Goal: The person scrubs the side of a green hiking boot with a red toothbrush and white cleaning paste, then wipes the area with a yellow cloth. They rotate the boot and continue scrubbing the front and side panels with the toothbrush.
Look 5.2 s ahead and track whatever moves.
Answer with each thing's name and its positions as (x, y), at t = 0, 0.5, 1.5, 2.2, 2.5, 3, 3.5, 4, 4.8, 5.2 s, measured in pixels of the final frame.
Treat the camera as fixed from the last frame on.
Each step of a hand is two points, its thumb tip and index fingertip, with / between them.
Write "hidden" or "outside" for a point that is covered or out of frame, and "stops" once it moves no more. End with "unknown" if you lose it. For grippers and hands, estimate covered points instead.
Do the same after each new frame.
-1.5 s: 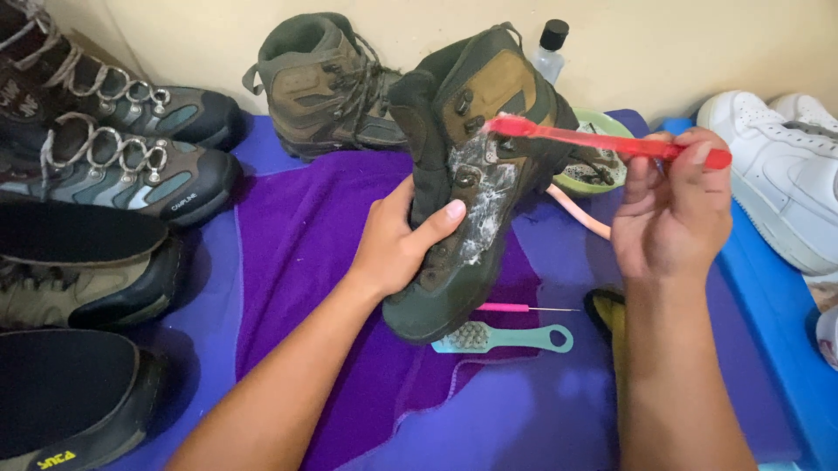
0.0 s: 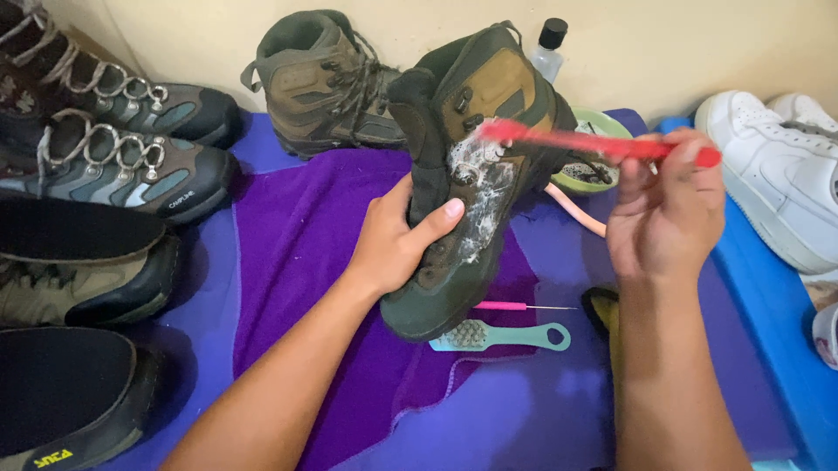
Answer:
red toothbrush: (600, 144) (606, 145) (587, 146) (568, 149) (604, 126) (610, 122) (607, 126) (592, 144) (612, 132) (575, 154)
right hand: (682, 147)/(658, 146) (695, 144)/(673, 145) (669, 144)/(653, 140) (649, 146)/(631, 142) (674, 143)/(656, 139) (679, 142)/(664, 137) (675, 143)/(656, 141) (672, 147)/(653, 145) (695, 151)/(663, 146) (661, 151)/(630, 149)

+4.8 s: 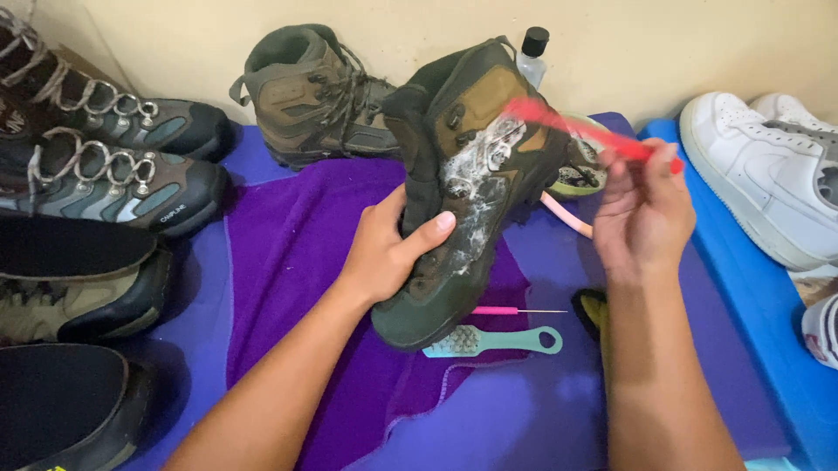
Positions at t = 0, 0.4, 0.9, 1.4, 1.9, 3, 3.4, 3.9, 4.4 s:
red toothbrush: (596, 135) (561, 157) (572, 168) (588, 169) (571, 182) (560, 200) (541, 216) (592, 218) (535, 257)
left hand: (457, 216)/(440, 210) (454, 213)/(439, 207) (450, 221)/(447, 194) stops
right hand: (676, 152)/(646, 147) (643, 153)/(614, 151) (649, 150)/(630, 155) (646, 158)/(626, 163) (626, 158)/(613, 165) (620, 161)/(601, 171) (604, 166)/(583, 178) (640, 155)/(617, 175) (543, 197)/(567, 251)

